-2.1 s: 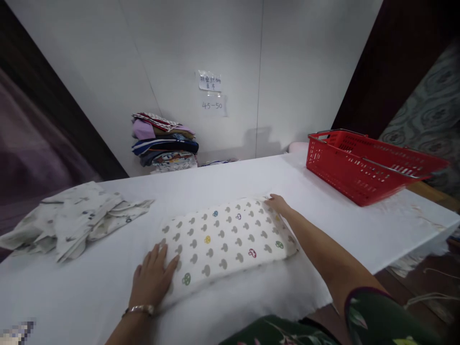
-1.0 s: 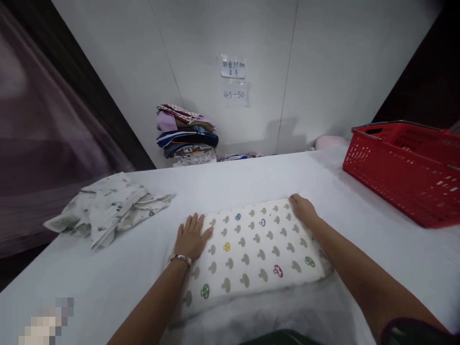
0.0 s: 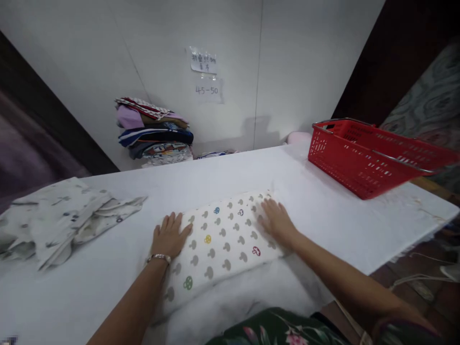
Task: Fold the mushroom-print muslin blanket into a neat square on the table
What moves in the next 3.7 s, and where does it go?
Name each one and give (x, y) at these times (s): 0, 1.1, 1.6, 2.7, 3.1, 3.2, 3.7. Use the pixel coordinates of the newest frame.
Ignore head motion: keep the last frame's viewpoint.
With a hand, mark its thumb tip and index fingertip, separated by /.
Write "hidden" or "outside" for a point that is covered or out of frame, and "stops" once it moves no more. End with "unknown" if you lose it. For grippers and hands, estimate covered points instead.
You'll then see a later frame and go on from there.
mushroom-print muslin blanket: (224, 243) (226, 238) (224, 245) (232, 241) (232, 245) (233, 242) (239, 237)
left hand: (189, 226)/(181, 214) (220, 285)/(215, 254) (199, 300)/(208, 277) (171, 306)/(188, 286) (158, 268)/(160, 256) (161, 251)/(160, 240) (161, 225)/(160, 227)
right hand: (262, 217)/(263, 202) (236, 292)/(231, 257) (252, 276)/(240, 258) (226, 282)/(214, 282) (203, 304)/(191, 275) (199, 315)/(186, 280) unknown

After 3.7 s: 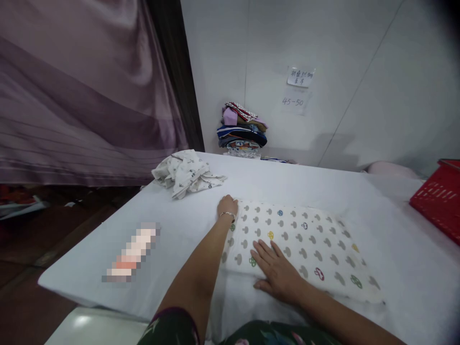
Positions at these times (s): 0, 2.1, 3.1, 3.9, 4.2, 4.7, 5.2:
mushroom-print muslin blanket: (296, 243) (282, 243) (283, 242) (273, 244) stops
left hand: (236, 200)/(233, 201) (243, 198)/(235, 198) (237, 192)/(238, 197) (239, 195)/(238, 194) (238, 194)/(238, 194) (238, 193)/(238, 190) (237, 193)/(234, 190)

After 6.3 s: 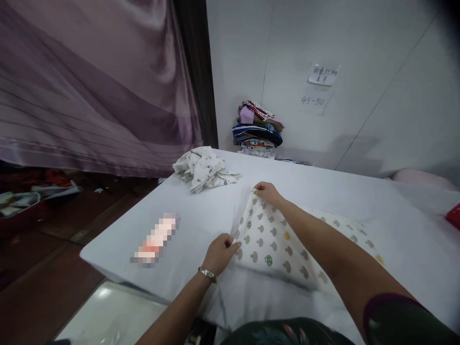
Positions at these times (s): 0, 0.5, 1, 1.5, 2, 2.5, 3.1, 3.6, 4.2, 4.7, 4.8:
mushroom-print muslin blanket: (287, 249) (283, 250) (283, 249) (287, 250) (299, 250) (304, 248) (306, 243) (304, 241) (300, 242) (297, 239) (295, 239)
left hand: (239, 243)/(231, 249) (231, 254)/(230, 249) (230, 249)/(229, 247) (257, 251)/(253, 230) (254, 249)/(251, 230) (253, 247)/(251, 229) (272, 270)/(292, 262) (269, 266)/(288, 259) (259, 268)/(285, 258) (270, 250)/(266, 232) (268, 251)/(262, 230)
right hand: (255, 192)/(255, 191) (252, 196)/(251, 194) (250, 200)/(247, 196) (251, 201)/(248, 192) (261, 215)/(261, 201) (287, 216)/(286, 204) (323, 291)/(303, 269) (324, 287)/(307, 268) (351, 307)/(342, 281) (365, 279)/(366, 255) (360, 268)/(364, 250)

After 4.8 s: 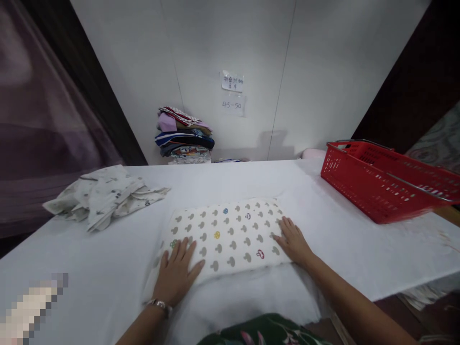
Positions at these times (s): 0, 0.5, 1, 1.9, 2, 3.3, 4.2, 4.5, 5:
mushroom-print muslin blanket: (226, 237) (230, 239) (229, 241) (230, 240) (230, 240) (267, 224) (268, 229) (268, 228) (219, 227)
left hand: (200, 262)/(194, 243) (201, 230)/(193, 218) (198, 226)/(191, 216) (171, 237)/(165, 242) (174, 237)/(169, 245) (297, 219)/(291, 218) (245, 221)/(235, 221) (250, 217)/(246, 217) (202, 212)/(194, 210)
right hand: (276, 237)/(278, 221) (260, 214)/(266, 202) (263, 209)/(268, 201) (289, 233)/(290, 220) (285, 233)/(286, 219) (290, 211)/(277, 214) (290, 227)/(292, 217) (288, 227)/(292, 215) (255, 235)/(255, 224)

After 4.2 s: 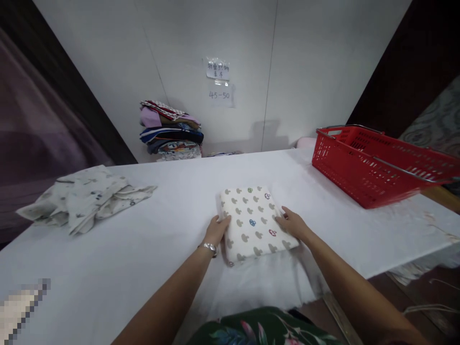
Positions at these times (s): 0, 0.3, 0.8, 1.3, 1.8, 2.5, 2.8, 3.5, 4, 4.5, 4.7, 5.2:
mushroom-print muslin blanket: (254, 221) (254, 220) (206, 222) (201, 222) (202, 222) (200, 221) (200, 221) (203, 221) (207, 221) (226, 221) (225, 221) (221, 220)
left hand: (230, 215)/(222, 215) (234, 210)/(231, 211) (185, 209)/(179, 207) (205, 265)/(203, 237) (201, 270)/(211, 253) (216, 267)/(214, 247) (210, 260)/(212, 248) (205, 271)/(204, 253) (176, 239)/(177, 241) (186, 236)/(179, 222) (186, 236)/(182, 221) (173, 231)/(179, 222)
right hand: (276, 217)/(280, 208) (273, 218)/(279, 206) (240, 229)/(241, 217) (231, 194)/(233, 195) (236, 202)/(238, 202) (229, 202)/(232, 200) (224, 196)/(226, 192) (234, 202)/(234, 197) (235, 201)/(235, 199) (250, 205)/(250, 205) stops

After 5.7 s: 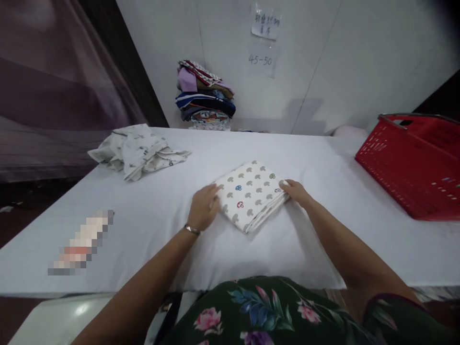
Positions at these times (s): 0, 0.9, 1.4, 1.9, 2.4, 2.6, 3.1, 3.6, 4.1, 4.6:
left hand: (218, 201)/(221, 190) (257, 223)/(255, 216) (260, 206)/(257, 211) (263, 210)/(259, 208) (261, 207)/(258, 210) (263, 208)/(259, 209) (263, 211)/(261, 212) (263, 209)/(259, 211) (263, 210)/(261, 210) (260, 207)/(258, 208)
right hand: (281, 185)/(280, 186) (290, 186)/(288, 185) (280, 198)/(274, 197) (275, 200)/(270, 200) (271, 204)/(269, 205) (272, 201)/(269, 203) (279, 204)/(272, 205) (277, 201)/(271, 201) (280, 196)/(273, 196) (276, 206)/(270, 206)

